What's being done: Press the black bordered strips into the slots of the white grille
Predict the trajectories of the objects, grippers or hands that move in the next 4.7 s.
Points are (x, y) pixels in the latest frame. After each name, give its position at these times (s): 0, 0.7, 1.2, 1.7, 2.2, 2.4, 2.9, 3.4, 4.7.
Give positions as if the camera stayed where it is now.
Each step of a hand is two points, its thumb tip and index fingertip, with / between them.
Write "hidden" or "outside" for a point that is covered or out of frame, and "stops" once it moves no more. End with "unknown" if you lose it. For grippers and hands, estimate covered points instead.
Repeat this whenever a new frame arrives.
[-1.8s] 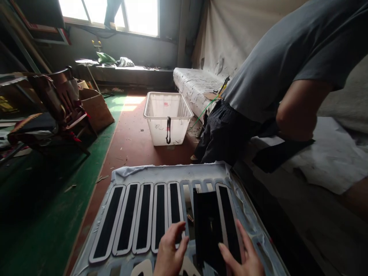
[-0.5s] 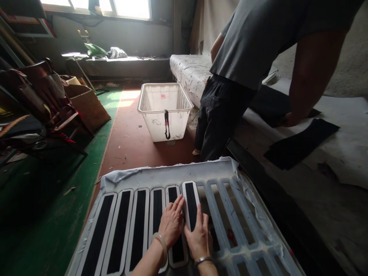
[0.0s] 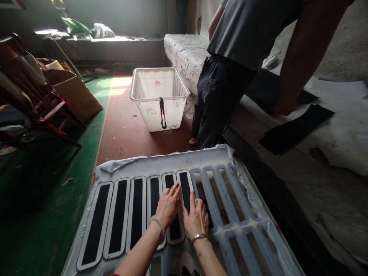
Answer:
black strip with white border: hidden outside outside outside (251, 237) (254, 229) (252, 226) (250, 219) (244, 218)
left hand: (176, 200)/(181, 187) (181, 206)/(182, 189) (182, 208)/(185, 192) (180, 207)/(185, 192) (180, 206)/(185, 191) (179, 205)/(186, 191) (186, 206)/(186, 193) (191, 213)/(188, 188) (192, 210)/(191, 186)
right hand: (188, 208)/(193, 193) (204, 264)/(201, 253) outside unknown

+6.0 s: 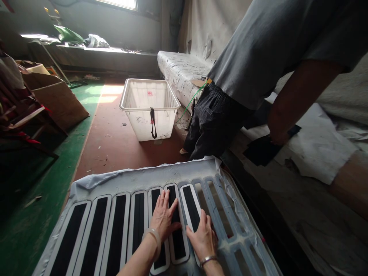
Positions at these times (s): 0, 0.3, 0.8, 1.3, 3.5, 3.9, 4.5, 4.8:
black strip with white border: hidden hidden hidden outside hidden (263, 236) (232, 212) (221, 215)
left hand: (178, 226)/(177, 199) (183, 218)/(180, 200) stops
right hand: (193, 224)/(201, 210) (189, 218)/(199, 205) (188, 219)/(199, 205) outside unknown

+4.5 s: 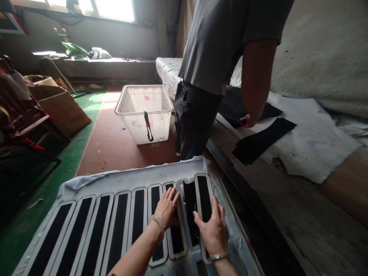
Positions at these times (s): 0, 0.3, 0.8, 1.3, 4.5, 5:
black strip with white border: (206, 212) (198, 216) (189, 212) (189, 211) (191, 214) (191, 214)
black strip with white border: hidden hidden hidden hidden (243, 238) (211, 202)
left hand: (180, 227)/(179, 193) (181, 209)/(180, 193) (177, 203)/(181, 190) (176, 203)/(181, 191) (189, 221)/(194, 201) (188, 216)/(194, 200)
right hand: (200, 209)/(215, 197) (194, 215)/(205, 201) (186, 211)/(194, 197) (189, 208)/(194, 196) (244, 252)/(243, 222) (212, 210)/(211, 192)

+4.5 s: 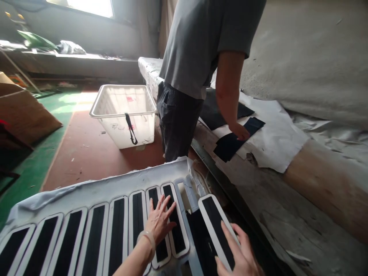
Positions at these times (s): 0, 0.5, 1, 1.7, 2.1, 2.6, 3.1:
black strip with white border: (220, 233) (192, 202) (191, 206) (187, 205) (188, 206) stops
left hand: (171, 224)/(176, 203) (171, 219)/(176, 202) (172, 215)/(177, 202) (175, 207)/(179, 194) (179, 206)/(179, 196) (181, 206)/(181, 192) (183, 212)/(179, 194)
right hand: (221, 246)/(219, 217) (193, 209)/(192, 192) (189, 210)/(190, 193) (187, 208)/(187, 195) (189, 211)/(188, 199) (195, 228)/(195, 214) outside

